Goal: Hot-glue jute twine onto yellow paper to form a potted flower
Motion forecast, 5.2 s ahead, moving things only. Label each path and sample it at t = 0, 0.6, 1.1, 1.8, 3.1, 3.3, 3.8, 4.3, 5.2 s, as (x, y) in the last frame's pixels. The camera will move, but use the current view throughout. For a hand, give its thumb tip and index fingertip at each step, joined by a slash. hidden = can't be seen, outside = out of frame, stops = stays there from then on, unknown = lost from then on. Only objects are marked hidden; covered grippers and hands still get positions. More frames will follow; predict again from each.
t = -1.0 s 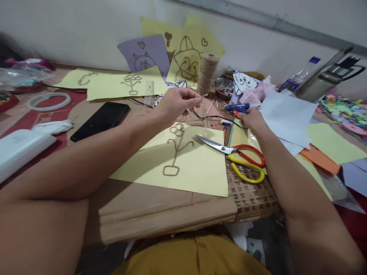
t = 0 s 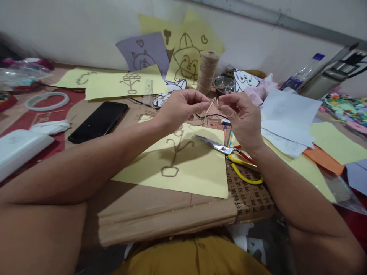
strand of jute twine: (214, 102) (214, 104) (214, 105) (214, 108) (213, 107) (213, 106) (215, 108) (217, 110) (217, 111)
left hand: (212, 106)/(207, 107) (213, 110)/(206, 109) (210, 111)/(206, 109) (217, 113)/(209, 113) (221, 110)/(208, 113) (219, 110)/(208, 112) (214, 107)/(209, 113) (220, 112)/(213, 118) (217, 115)/(215, 119)
right hand: (220, 106)/(219, 100) (218, 107)/(220, 103) (217, 109)/(219, 107) (216, 108)/(218, 107) (211, 119)/(211, 106) (213, 120)/(210, 108) (224, 110)/(225, 110) (222, 108)/(220, 97) (216, 110)/(220, 100)

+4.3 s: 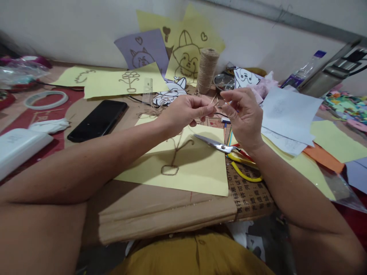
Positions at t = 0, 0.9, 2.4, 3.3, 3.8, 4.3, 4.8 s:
strand of jute twine: (216, 108) (216, 109) (215, 109) (213, 106) (218, 109) (215, 111) (220, 114)
left hand: (219, 110)/(212, 116) (217, 114)/(215, 117) (223, 113)/(215, 122) (222, 106)/(209, 120) (216, 111)/(208, 120) (215, 115)/(209, 122) (218, 119)/(216, 124)
right hand: (222, 106)/(220, 95) (216, 108)/(220, 98) (213, 111)/(217, 111) (220, 106)/(215, 102) (227, 98)/(225, 113) (216, 108)/(220, 111) (225, 105)/(233, 122)

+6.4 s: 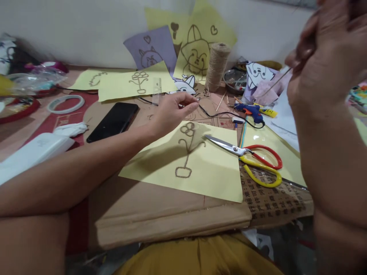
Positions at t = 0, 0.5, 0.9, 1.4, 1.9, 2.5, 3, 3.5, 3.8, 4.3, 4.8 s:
blue hot glue gun: (251, 112) (251, 112) (251, 112) (251, 112) (251, 112) (251, 112) (251, 112) (252, 109) (264, 94) (224, 97) (234, 101)
scissors with red and yellow handles: (241, 152) (241, 152) (241, 152) (241, 152) (241, 152) (241, 150) (307, 127) (305, 128) (303, 129) stops
strand of jute twine: (200, 102) (199, 81) (198, 73) (193, 72) (188, 72) (186, 101) (186, 102) (187, 99) (186, 102) (190, 100) (193, 118)
left hand: (200, 104)/(199, 107) (202, 83)/(201, 89) (189, 51)/(188, 59) unknown
right hand: (253, 33)/(250, 32) (199, 84)/(202, 78) (199, 87)/(199, 84) unknown

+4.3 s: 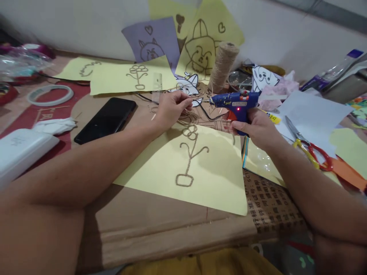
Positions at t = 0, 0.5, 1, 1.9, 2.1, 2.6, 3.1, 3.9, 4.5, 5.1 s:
blue hot glue gun: (236, 103) (245, 108) (240, 114) (225, 127) (224, 127) (224, 127) (223, 127) (226, 127) stops
strand of jute twine: (193, 101) (196, 121) (195, 106) (192, 110) stops
left hand: (191, 100)/(191, 104) (193, 123)/(194, 126) (194, 107)/(194, 113) (192, 107)/(192, 111) stops
right hand: (228, 126)/(230, 116) (231, 128)/(234, 118) (231, 132)/(229, 128) (225, 137)/(230, 142) (225, 138)/(228, 142) (224, 138)/(228, 142) (223, 137)/(235, 142) (225, 137)/(236, 143) (230, 138)/(240, 143) (231, 138)/(238, 142)

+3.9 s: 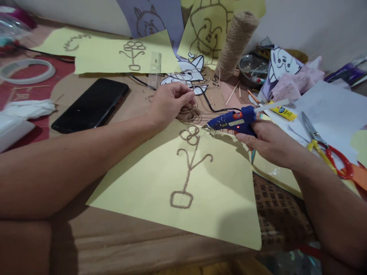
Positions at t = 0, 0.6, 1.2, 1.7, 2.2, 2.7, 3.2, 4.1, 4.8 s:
blue hot glue gun: (235, 121) (237, 122) (237, 122) (237, 126) (250, 104) (242, 111) (236, 116) (233, 118) (236, 118)
strand of jute twine: (194, 99) (194, 99) (194, 99) (193, 98) (201, 95) (195, 94) stops
left hand: (194, 94)/(194, 99) (194, 94)/(193, 99) (195, 94)/(194, 98) (194, 94)/(194, 99) (200, 95)/(199, 97) (200, 89)/(194, 95) (197, 92)/(195, 96) stops
right hand: (231, 133)/(243, 141) (237, 134)/(248, 141) (238, 135)/(246, 140) (241, 138)/(234, 131) (245, 108)/(246, 114) (241, 123)/(247, 128) (237, 128)/(245, 132) (233, 129)/(233, 127) (235, 130)/(234, 123)

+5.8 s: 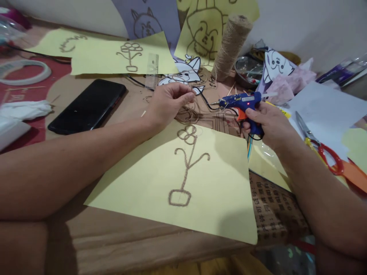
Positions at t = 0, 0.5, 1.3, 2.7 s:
blue hot glue gun: (242, 105) (244, 108) (247, 113) (247, 113)
strand of jute twine: (194, 98) (200, 93) (200, 112) (199, 136)
left hand: (197, 95)/(195, 98) (202, 93)/(199, 94) (199, 108)/(194, 108) (185, 135)/(192, 138)
right hand: (240, 110)/(245, 109) (252, 103)/(258, 105) (211, 121)/(208, 122) (208, 134)/(208, 139)

